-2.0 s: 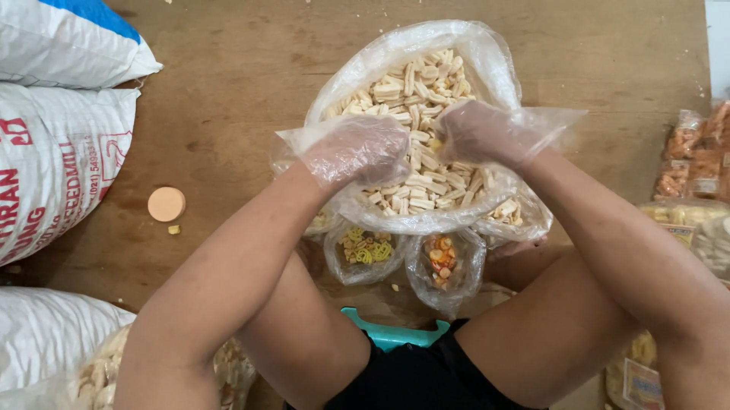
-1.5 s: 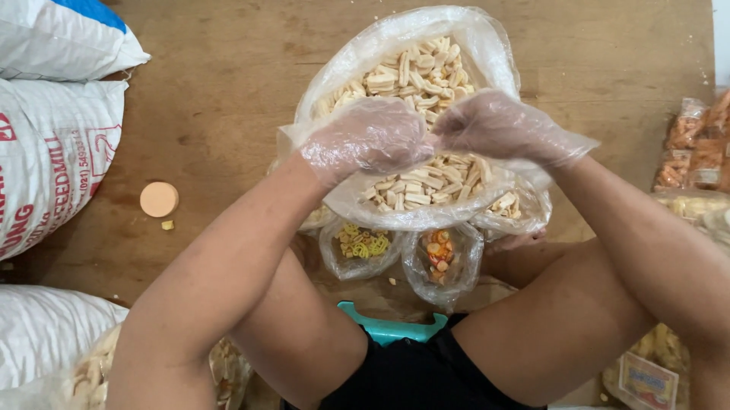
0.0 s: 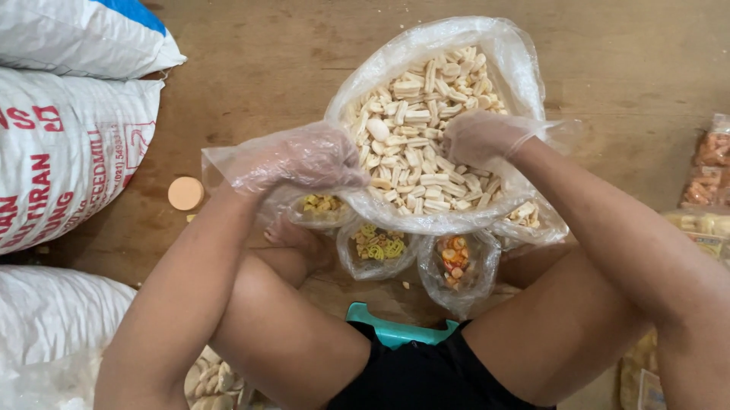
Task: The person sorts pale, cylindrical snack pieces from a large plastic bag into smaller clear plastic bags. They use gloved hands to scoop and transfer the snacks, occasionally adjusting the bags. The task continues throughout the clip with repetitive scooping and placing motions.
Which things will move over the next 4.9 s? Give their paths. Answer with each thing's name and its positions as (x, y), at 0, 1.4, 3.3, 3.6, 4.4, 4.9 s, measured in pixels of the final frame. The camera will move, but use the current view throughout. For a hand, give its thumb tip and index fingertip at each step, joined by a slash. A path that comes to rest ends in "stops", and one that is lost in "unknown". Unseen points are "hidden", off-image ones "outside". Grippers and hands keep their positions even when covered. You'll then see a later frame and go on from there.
small yellow snack piece: hidden hidden (457, 143) (412, 154) hidden hidden
left hand: (365, 185)/(346, 188) (426, 153)/(392, 144) (407, 125)/(433, 114) (400, 171)/(374, 172) (317, 197)/(301, 184) (439, 179)/(394, 172)
right hand: (458, 158)/(457, 159) (452, 183)/(454, 187) (479, 145)/(501, 166) (466, 164)/(478, 162) (474, 144)/(482, 148) (474, 155)/(476, 153)

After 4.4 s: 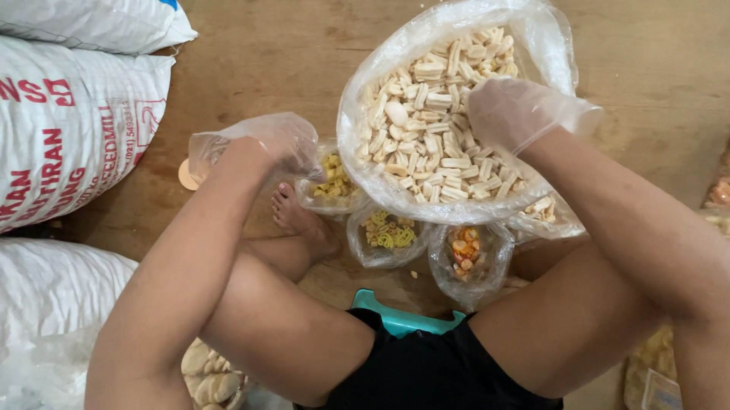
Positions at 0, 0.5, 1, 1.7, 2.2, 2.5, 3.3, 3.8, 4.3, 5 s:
round yellow cracker: hidden (470, 134) (414, 213) stops
small yellow snack piece: hidden hidden hidden hidden hidden hidden hidden (487, 125) (467, 120) hidden
left hand: (322, 175)/(306, 162) (449, 158)/(402, 150) (407, 211)/(396, 199) (417, 188)/(408, 172) (408, 141)/(406, 146) (393, 142)/(386, 143) (409, 133)/(403, 133) (496, 152)/(457, 131) (464, 129)/(437, 133) (328, 163)/(317, 147)
right hand: (486, 126)/(494, 131) (487, 134)/(489, 132) (493, 131)/(485, 128) (474, 133)/(479, 135) (482, 122)/(486, 129) (477, 122)/(481, 129) (483, 137)/(486, 128) (490, 123)/(492, 138) (519, 113)/(510, 114) (480, 132)/(485, 139)

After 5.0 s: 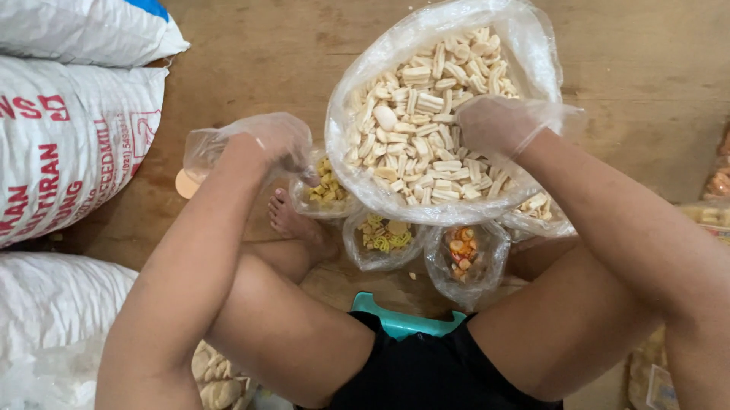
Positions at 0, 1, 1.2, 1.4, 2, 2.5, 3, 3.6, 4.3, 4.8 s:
left hand: (314, 178)/(304, 161) (464, 131)/(427, 144) (458, 140)/(419, 136) (437, 126)/(393, 117) (339, 160)/(312, 159) (317, 153)/(315, 164) (456, 156)/(401, 162) (322, 181)/(303, 182) (360, 163)/(351, 163) (460, 156)/(437, 160)
right hand: (470, 140)/(475, 146) (463, 117)/(468, 144) (466, 117)/(478, 148) (474, 134)/(486, 136) (468, 144)/(480, 138) (464, 134)/(490, 138) (457, 134)/(454, 155) (492, 141)/(500, 150) (492, 129)/(502, 138) (476, 154)/(476, 150)

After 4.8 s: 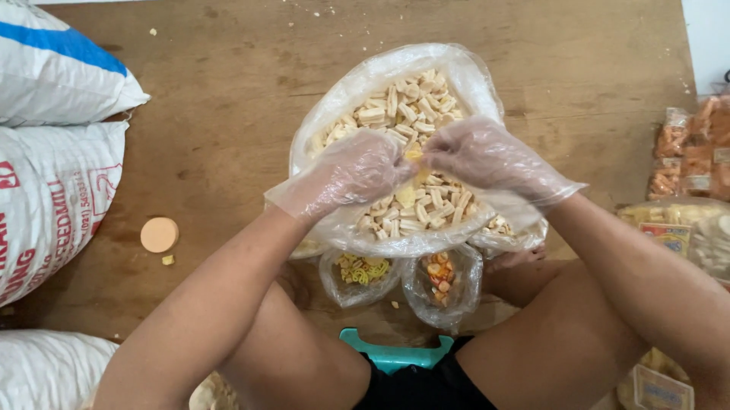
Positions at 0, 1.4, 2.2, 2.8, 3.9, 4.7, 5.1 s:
yellow cracker fragments: (414, 153) (402, 132) (365, 151) (338, 268) hidden hidden hidden
small orange snack fragment: hidden hidden hidden hidden hidden (443, 184) (520, 210)
left hand: (413, 177)/(394, 182) (396, 136)/(401, 125) (358, 160)/(349, 163) (336, 277)/(312, 277) (351, 200)/(345, 199) (370, 169)/(364, 188) (381, 186)/(377, 201)
right hand: (425, 174)/(427, 171) (427, 124)/(427, 133) (415, 197)/(419, 184) (388, 281)/(386, 275) (419, 172)/(426, 171) (449, 199)/(447, 192) (527, 217)/(521, 218)

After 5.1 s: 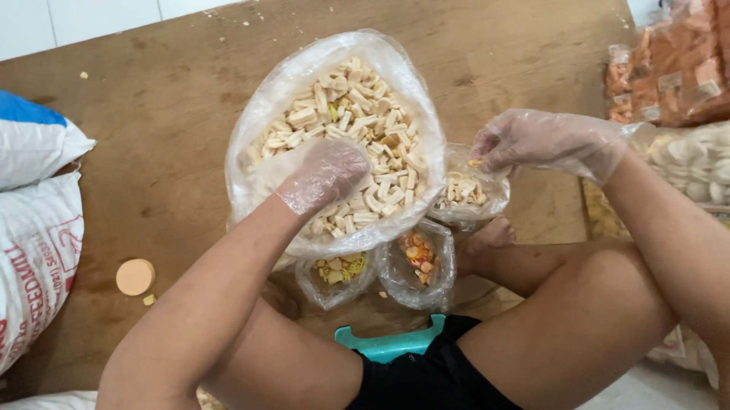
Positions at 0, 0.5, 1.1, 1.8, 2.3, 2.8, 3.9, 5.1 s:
left hand: (342, 170)/(340, 185) (341, 165)/(339, 180) (344, 176)/(337, 183) (349, 169)/(355, 165) (421, 157)/(425, 135) (383, 169)/(379, 178) (394, 157)/(387, 156) (397, 86)/(389, 108)
right hand: (482, 168)/(478, 170) (502, 164)/(481, 160) (413, 170)/(388, 157) (484, 162)/(477, 154) (438, 162)/(446, 170) (486, 167)/(474, 153) (494, 177)/(499, 165) (414, 156)/(413, 140)

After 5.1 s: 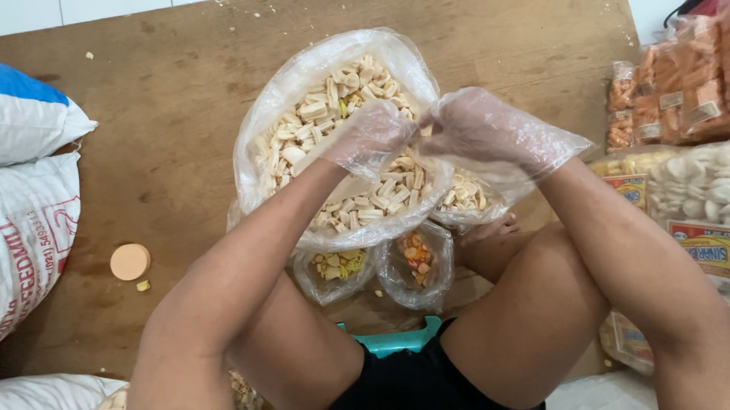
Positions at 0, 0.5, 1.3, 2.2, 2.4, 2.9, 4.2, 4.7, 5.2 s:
yellow snack chunk: hidden hidden hidden hidden hidden hidden hidden (377, 179) (330, 194)
left hand: (409, 96)/(399, 117) (385, 71)/(374, 68) (278, 218)/(284, 218) (286, 252)/(278, 251) (303, 257)/(291, 251) (350, 196)/(323, 199) (325, 210)/(315, 211) (349, 199)/(331, 206) (335, 200)/(299, 207)
right hand: (423, 168)/(423, 152) (423, 160)/(426, 157) (413, 144)/(408, 146) (413, 150)/(421, 155) (417, 150)/(422, 154) (349, 161)/(356, 169) (418, 154)/(428, 163) (383, 164)/(371, 167) (378, 124)/(406, 129)

